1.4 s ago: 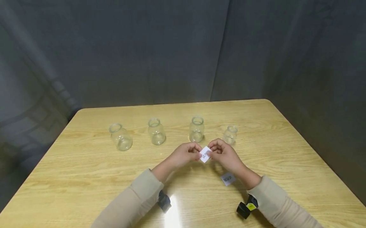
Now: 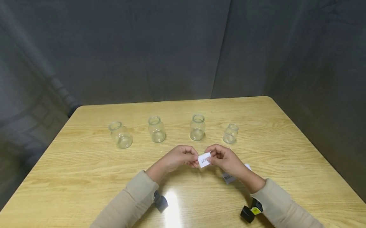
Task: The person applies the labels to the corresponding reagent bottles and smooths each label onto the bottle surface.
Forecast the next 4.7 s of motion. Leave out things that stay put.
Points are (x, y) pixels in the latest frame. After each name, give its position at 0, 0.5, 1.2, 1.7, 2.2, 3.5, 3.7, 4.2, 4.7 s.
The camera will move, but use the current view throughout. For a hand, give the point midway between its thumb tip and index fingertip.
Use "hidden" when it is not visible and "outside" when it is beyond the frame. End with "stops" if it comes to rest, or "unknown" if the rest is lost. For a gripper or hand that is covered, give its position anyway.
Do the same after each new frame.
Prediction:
blank white backing paper: hidden hidden hidden (200, 162) (200, 159) (198, 158) (198, 159) (202, 175) (202, 175)

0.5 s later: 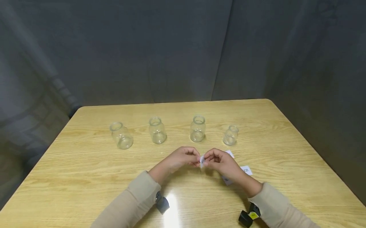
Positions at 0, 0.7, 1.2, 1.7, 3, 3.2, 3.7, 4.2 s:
blank white backing paper: hidden hidden (201, 163) (201, 160) (198, 159) (198, 160) (202, 176) (202, 176)
right hand: (206, 162) (205, 163) (206, 162) (207, 163) (213, 161) stops

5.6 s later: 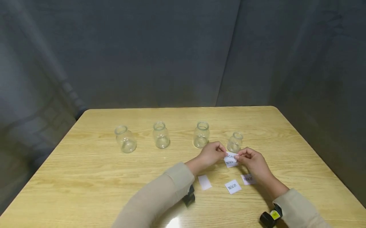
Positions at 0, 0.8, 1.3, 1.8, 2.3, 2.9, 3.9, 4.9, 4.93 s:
white printed label: (231, 156) (237, 150) (237, 149) (236, 148) (235, 146) (234, 148) stops
left hand: (230, 155) (236, 150) (236, 148) (235, 147) (233, 146) (234, 143) (232, 146) (229, 149) (228, 149)
right hand: (239, 157) (246, 150) (245, 149) (244, 147) (244, 146) (242, 143) (242, 145) (246, 150) (246, 151)

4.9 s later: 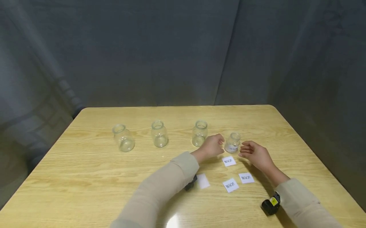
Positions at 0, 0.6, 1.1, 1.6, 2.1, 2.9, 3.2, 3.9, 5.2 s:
white printed label: (229, 161) (229, 161) (229, 161) (229, 161) (229, 163) (229, 162) (230, 159) (225, 148) (216, 152)
left hand: (227, 148) (225, 155) (224, 160) (226, 161) (226, 162) (229, 162) (231, 160) (224, 150) (210, 155)
right hand: (244, 150) (242, 157) (236, 160) (233, 161) (234, 165) (235, 161) (235, 156) (227, 152) (222, 149)

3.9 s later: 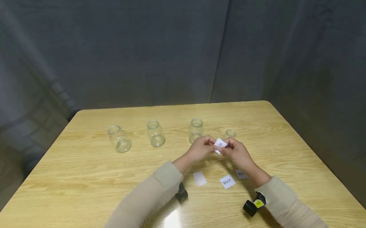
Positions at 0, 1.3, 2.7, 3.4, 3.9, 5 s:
white printed label: (220, 146) (211, 150) (209, 160) (209, 161) (206, 157) (207, 160)
left hand: (220, 148) (206, 153) (205, 158) (204, 159) (203, 156) (205, 159)
right hand: (223, 149) (218, 147) (210, 159) (210, 160) (213, 155) (209, 160)

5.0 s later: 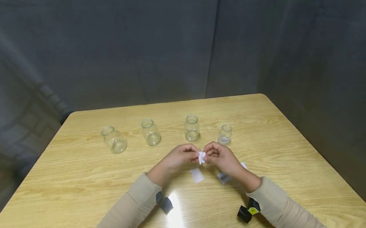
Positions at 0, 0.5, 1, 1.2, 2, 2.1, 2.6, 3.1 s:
white printed label: (203, 158) (201, 156) (203, 155) (206, 155) (201, 155) (201, 156) (198, 152) (195, 146)
blank white backing paper: (200, 157) (195, 154) (192, 154) (192, 154) (195, 162) stops
left hand: (201, 156) (194, 154) (191, 153) (189, 154) (192, 156) (194, 156) (195, 152) (193, 146)
right hand: (205, 157) (205, 159) (209, 155) (211, 153) (205, 152) (204, 152) (202, 151) (202, 145)

